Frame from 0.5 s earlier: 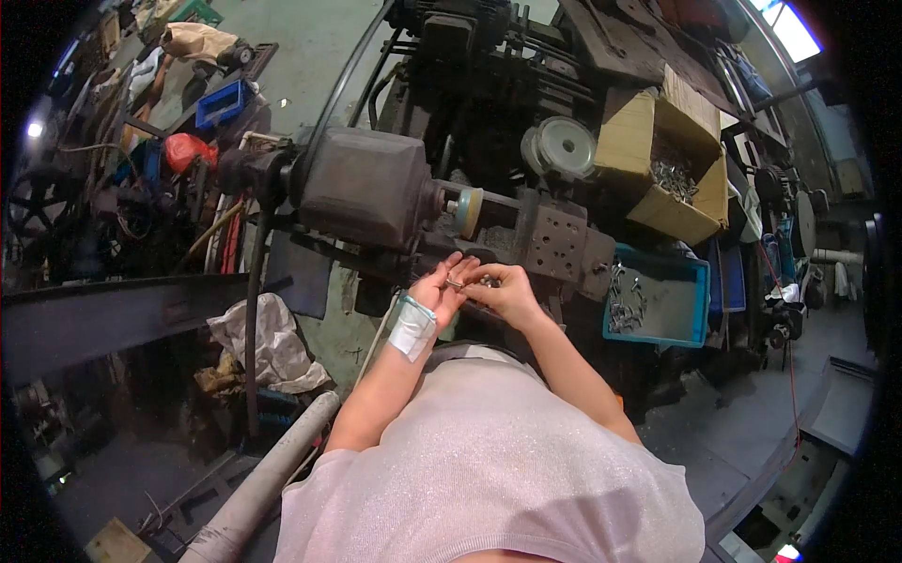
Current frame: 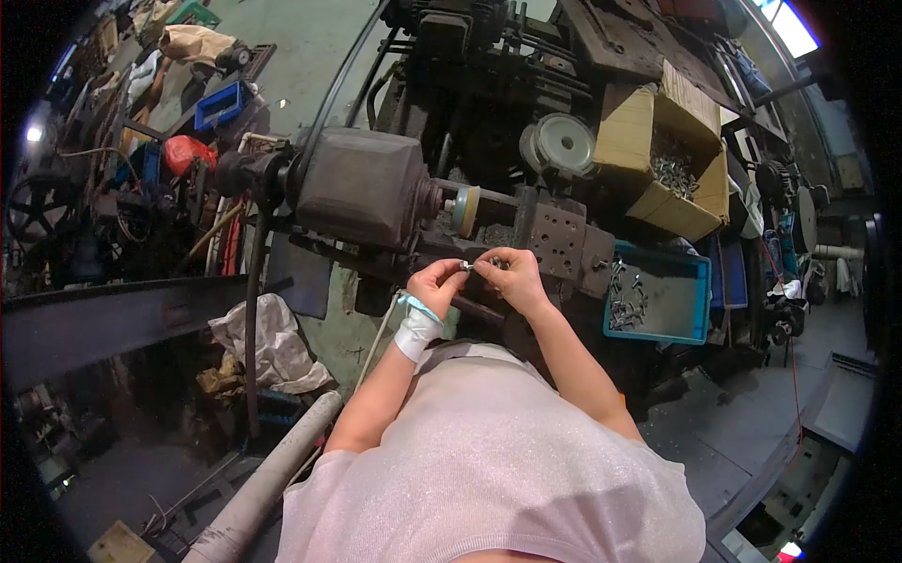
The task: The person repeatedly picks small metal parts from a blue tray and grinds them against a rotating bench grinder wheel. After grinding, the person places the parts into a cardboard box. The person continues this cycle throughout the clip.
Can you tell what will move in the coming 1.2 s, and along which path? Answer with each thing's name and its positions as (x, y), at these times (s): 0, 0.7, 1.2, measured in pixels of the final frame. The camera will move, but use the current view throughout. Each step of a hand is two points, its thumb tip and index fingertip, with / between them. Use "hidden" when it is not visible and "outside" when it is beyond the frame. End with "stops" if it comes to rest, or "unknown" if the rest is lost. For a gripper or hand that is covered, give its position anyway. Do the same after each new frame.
small curved shiny metal part: (474, 265) (476, 242) (473, 238)
left hand: (465, 274)/(464, 264) (470, 248)/(471, 253) (469, 244)/(469, 251)
right hand: (478, 265)/(480, 264) (481, 234)/(479, 235) (478, 227)/(476, 229)

